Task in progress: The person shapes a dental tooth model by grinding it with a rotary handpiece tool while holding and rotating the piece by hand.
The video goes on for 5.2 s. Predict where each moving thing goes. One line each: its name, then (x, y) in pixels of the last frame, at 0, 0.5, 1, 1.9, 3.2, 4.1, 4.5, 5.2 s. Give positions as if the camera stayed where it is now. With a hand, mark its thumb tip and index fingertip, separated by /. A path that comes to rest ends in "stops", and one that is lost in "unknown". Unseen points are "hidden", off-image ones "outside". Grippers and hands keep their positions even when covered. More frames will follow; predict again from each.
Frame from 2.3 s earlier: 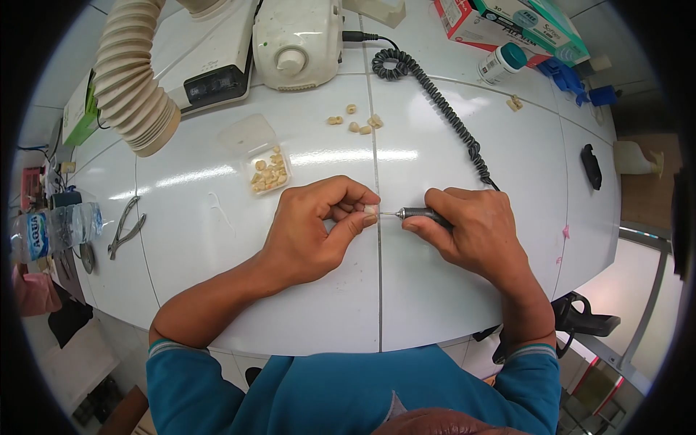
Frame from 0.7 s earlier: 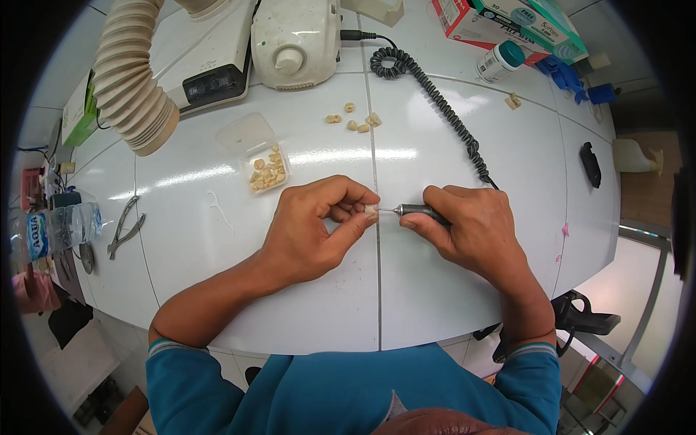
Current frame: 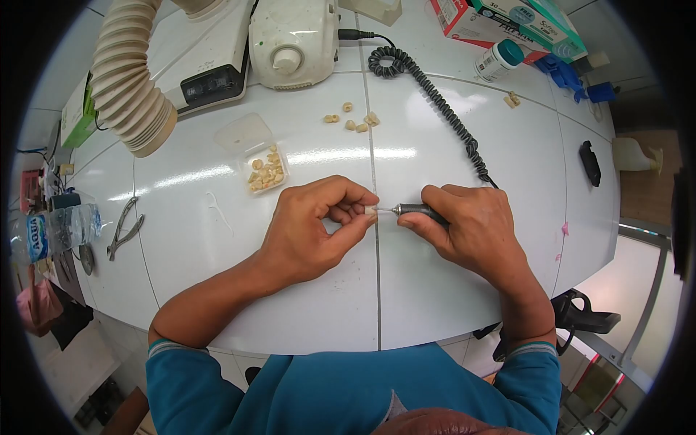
small ivory tooth model: (369, 208) (369, 208) (369, 208) (355, 193) (366, 206) stops
black rotary handpiece with coiled cord: (425, 211) (426, 209) (425, 210) (501, 153) (426, 209) stops
right hand: (401, 222)/(436, 214) (402, 220)/(437, 214) (402, 221)/(436, 214) (489, 143)/(499, 167) (400, 221)/(438, 211) (400, 222)/(438, 212) (401, 221)/(436, 212) (399, 221)/(433, 216)

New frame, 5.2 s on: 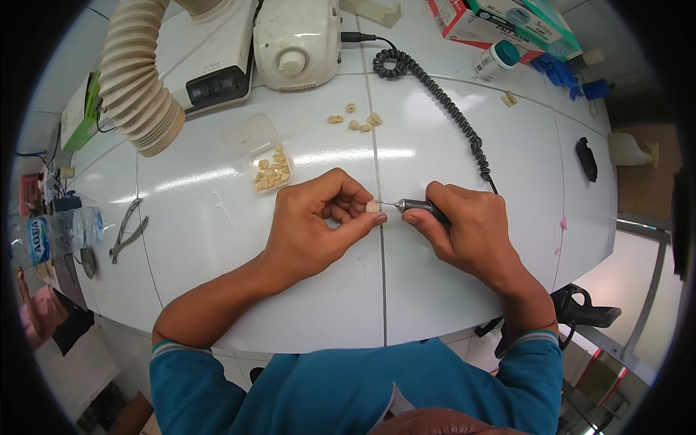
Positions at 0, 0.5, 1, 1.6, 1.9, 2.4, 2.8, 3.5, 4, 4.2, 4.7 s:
small ivory tooth model: (373, 207) (371, 205) (371, 206) (369, 203) (371, 203) (379, 194) (379, 198) (381, 205) (377, 201) (368, 189) (365, 197)
black rotary handpiece with coiled cord: (428, 208) (427, 208) (425, 208) (427, 207) (428, 206) (450, 167) (451, 163) (453, 167) (452, 158) (448, 158) (430, 195)
left hand: (377, 220)/(365, 204) (374, 219)/(365, 204) (373, 216)/(365, 205) (366, 214)/(365, 201) (367, 213)/(370, 196) (376, 203)/(373, 192) (379, 199)/(366, 204) (383, 213)/(380, 198) (380, 210)/(379, 194) (369, 200)/(367, 185) (367, 208)/(366, 190)
right hand: (404, 217)/(436, 212) (402, 218)/(436, 212) (400, 218)/(434, 212) (404, 215)/(436, 213) (403, 214)/(437, 212) (426, 162)/(448, 181) (426, 155)/(442, 171) (427, 155)/(447, 172) (424, 146)/(448, 175) (420, 151)/(450, 177) (402, 203)/(438, 195)

